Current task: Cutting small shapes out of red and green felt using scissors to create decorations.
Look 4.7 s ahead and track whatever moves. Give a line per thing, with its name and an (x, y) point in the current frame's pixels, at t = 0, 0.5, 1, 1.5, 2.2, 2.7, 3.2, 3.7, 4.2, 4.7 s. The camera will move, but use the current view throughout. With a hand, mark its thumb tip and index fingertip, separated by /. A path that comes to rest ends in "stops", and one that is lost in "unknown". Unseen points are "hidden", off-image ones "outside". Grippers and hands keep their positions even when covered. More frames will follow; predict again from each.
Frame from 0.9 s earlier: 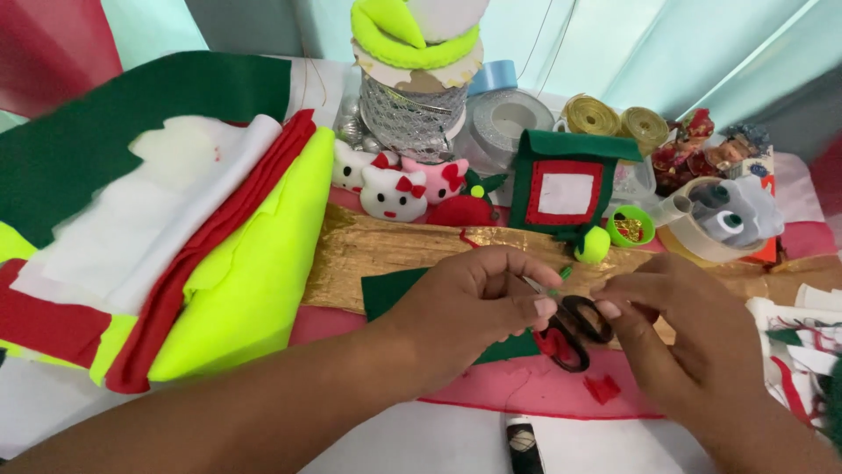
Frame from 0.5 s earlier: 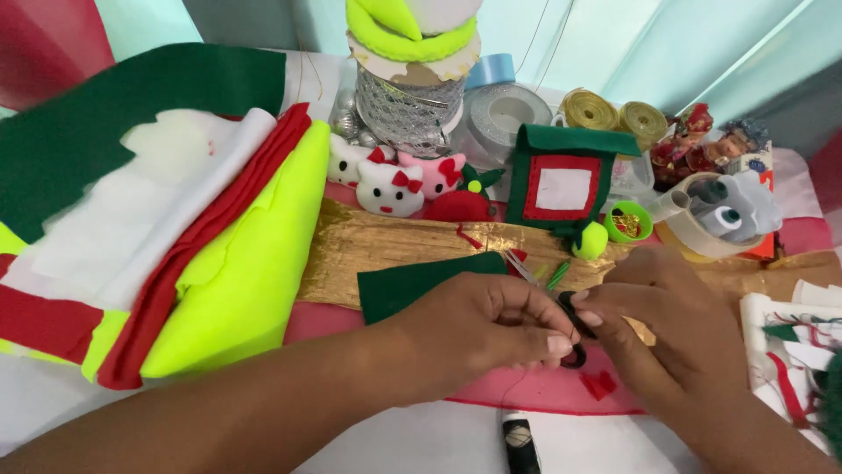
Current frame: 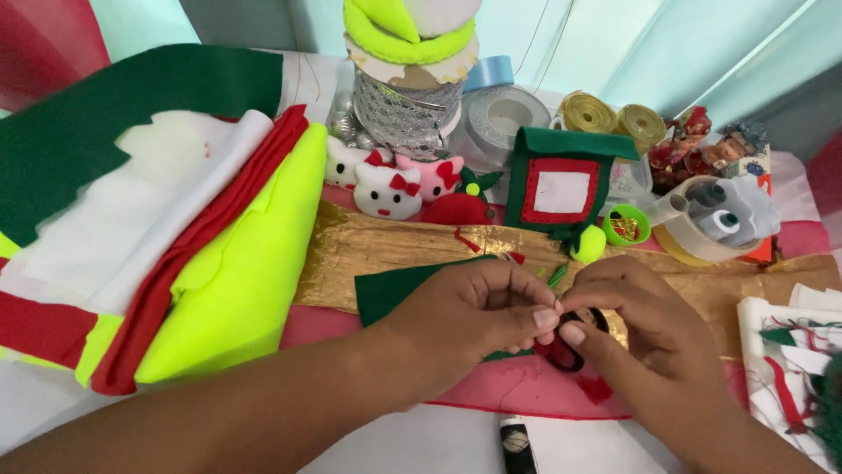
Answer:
thin black sewing thread: (558, 307) (560, 313) (556, 312) (552, 311) (547, 309) (540, 312) (545, 311) (560, 310) (560, 313) (554, 316)
left hand: (552, 317)/(555, 310) (552, 315)/(552, 309) (550, 313)/(549, 308) (542, 316)/(545, 315) (530, 321)/(539, 288) (523, 321)/(545, 286) (530, 325)/(547, 290) (549, 320)/(545, 313) (544, 317)/(550, 312) (547, 308)/(541, 311)
right hand: (566, 324)/(555, 307) (573, 326)/(563, 317) (572, 324)/(564, 323) (553, 321)/(551, 315) (558, 313)/(554, 312) (551, 320)/(549, 318) (563, 310)/(557, 312) (573, 313)/(573, 307) (571, 319)/(564, 315) (548, 333)/(537, 296)

